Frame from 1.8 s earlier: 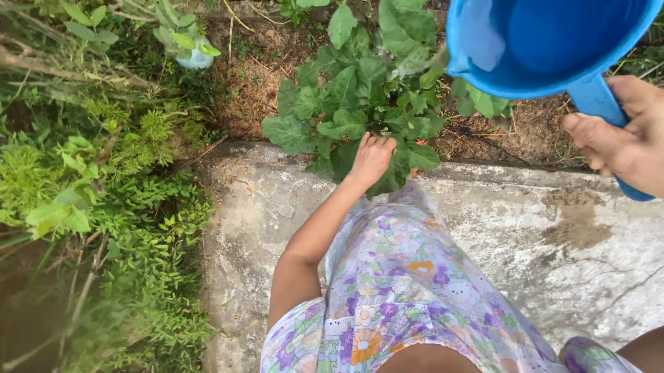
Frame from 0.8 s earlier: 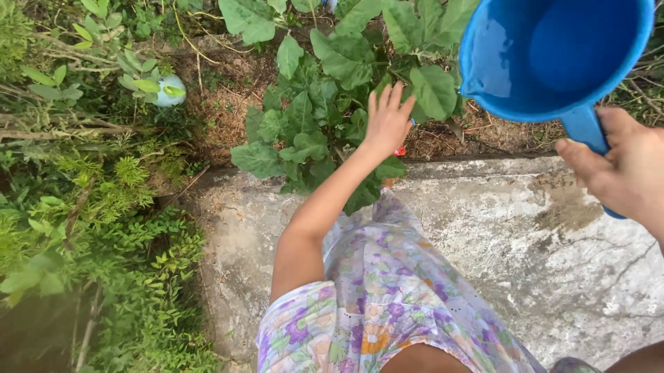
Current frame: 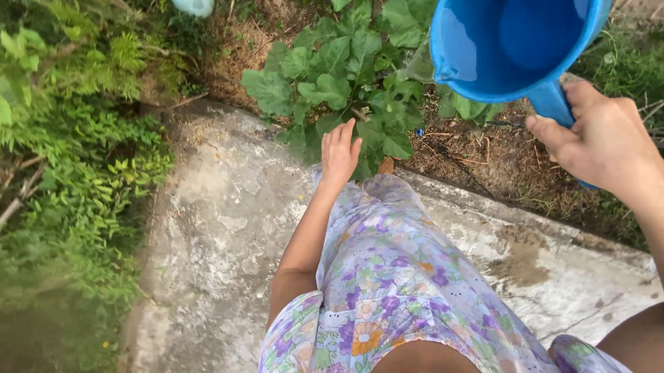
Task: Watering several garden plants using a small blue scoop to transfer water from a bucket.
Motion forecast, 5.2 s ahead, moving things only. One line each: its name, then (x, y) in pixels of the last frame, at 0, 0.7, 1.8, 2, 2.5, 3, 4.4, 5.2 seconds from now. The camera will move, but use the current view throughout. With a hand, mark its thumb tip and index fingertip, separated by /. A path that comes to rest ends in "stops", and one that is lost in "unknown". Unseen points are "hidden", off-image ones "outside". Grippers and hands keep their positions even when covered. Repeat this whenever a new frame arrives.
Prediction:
blue plastic scoop: (517, 44) (440, 96) (462, 114) (498, 116) (579, 125) (552, 104) (577, 67) (559, 63)
left hand: (358, 140)/(352, 119) (295, 155)/(289, 141) (319, 152)/(317, 131) (355, 139)/(357, 113) (365, 116)/(372, 101) (367, 122)/(372, 117) (374, 127)/(379, 121) (377, 127)/(380, 122)
right hand: (540, 124)/(559, 100) (461, 128)/(474, 108) (472, 135)/(477, 121) (500, 133)/(505, 134) (565, 129)/(565, 144) (546, 111)/(549, 116) (561, 61)/(564, 73) (555, 75)/(567, 77)

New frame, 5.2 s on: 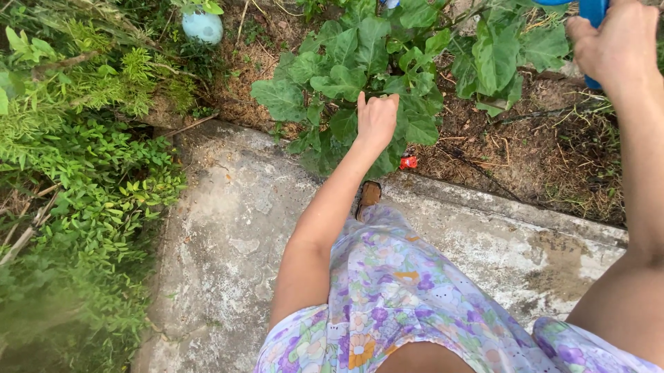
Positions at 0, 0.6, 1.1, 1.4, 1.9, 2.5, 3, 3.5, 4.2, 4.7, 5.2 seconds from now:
blue plastic scoop: (586, 6) (476, 3) (443, 6) (464, 6) (495, 9) (483, 19) (495, 23) (470, 22) (429, 22) (429, 27) (435, 26)
right hand: (583, 21)/(598, 20) (501, 31)/(520, 14) (468, 32)/(487, 13) (491, 35)/(513, 15) (509, 51)/(532, 31) (492, 67)/(514, 46) (504, 79)/(525, 57) (479, 80)/(500, 58) (447, 77)/(465, 51) (446, 88)/(465, 61) (449, 89)/(470, 63)

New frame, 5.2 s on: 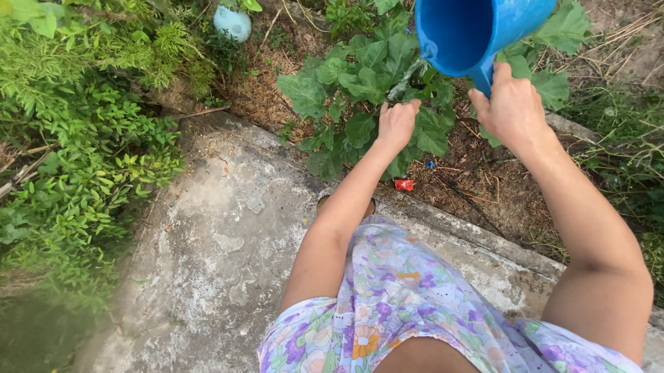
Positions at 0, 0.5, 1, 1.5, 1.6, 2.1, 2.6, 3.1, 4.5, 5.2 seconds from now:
blue plastic scoop: (475, 31) (485, 32) (497, 33) (497, 32) (497, 31) (490, 29) (487, 30) (488, 33) (498, 152) (372, 209)
left hand: (408, 116)/(415, 110) (412, 112)/(410, 111) (413, 113)/(411, 110) (414, 112)/(409, 113) (414, 113)/(410, 112) (412, 114)/(410, 107) (413, 112)/(409, 107) (412, 112)/(408, 106) (402, 115)/(399, 104) (276, 209)/(279, 192)
right hand: (479, 90)/(500, 70) (487, 96)/(508, 77) (497, 98)/(522, 78) (498, 99)/(523, 79) (498, 100)/(523, 80) (503, 103)/(529, 74) (511, 98)/(535, 76) (516, 95)/(539, 72) (465, 193)/(467, 196) (360, 238)/(350, 247)

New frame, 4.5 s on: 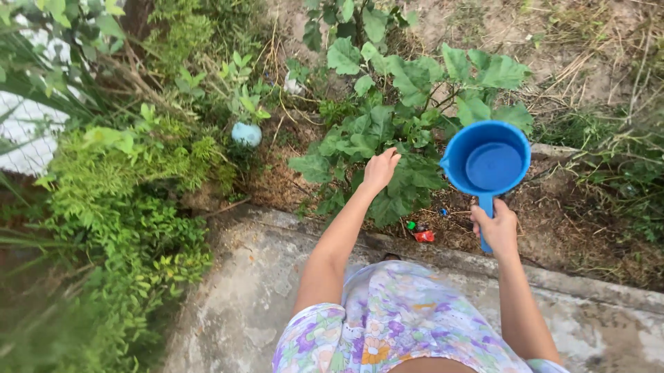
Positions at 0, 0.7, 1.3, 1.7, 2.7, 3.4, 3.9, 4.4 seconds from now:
blue plastic scoop: (487, 164) (394, 237) outside outside outside outside outside outside
left hand: (398, 157)/(394, 151) (307, 265)/(307, 250) (446, 338)/(470, 329) outside outside outside outside outside
right hand: (473, 205)/(477, 208) (390, 268)/(384, 279) outside outside outside outside outside outside

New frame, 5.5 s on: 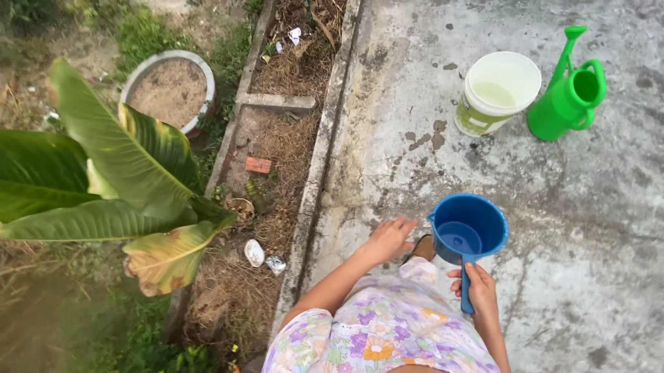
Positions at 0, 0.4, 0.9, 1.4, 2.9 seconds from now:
blue plastic scoop: (467, 231) (503, 139) (525, 96) (517, 95) (496, 113)
left hand: (409, 245)/(413, 219) (453, 183)/(451, 159) (466, 115)/(462, 102) (488, 110)/(483, 110) (479, 120)/(470, 114)
right hand: (471, 265)/(460, 263) (515, 174)/(501, 173) (529, 117)/(521, 121) (518, 110)/(515, 115) (488, 123)/(493, 127)

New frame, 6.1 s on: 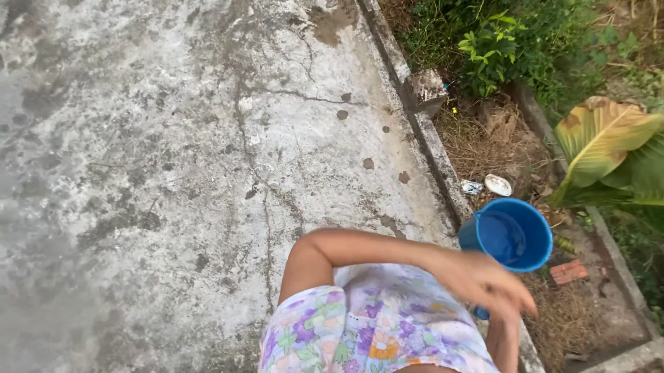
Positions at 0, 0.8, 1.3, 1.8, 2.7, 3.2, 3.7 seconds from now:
blue plastic scoop: (506, 237) (363, 81) (326, 9) outside outside outside outside
left hand: (507, 316)/(523, 319) (344, 92)/(330, 106) (324, 31)/(318, 43) outside outside outside outside
right hand: (494, 268)/(487, 275) (364, 109)/(367, 116) (334, 37)/(336, 39) outside outside outside outside

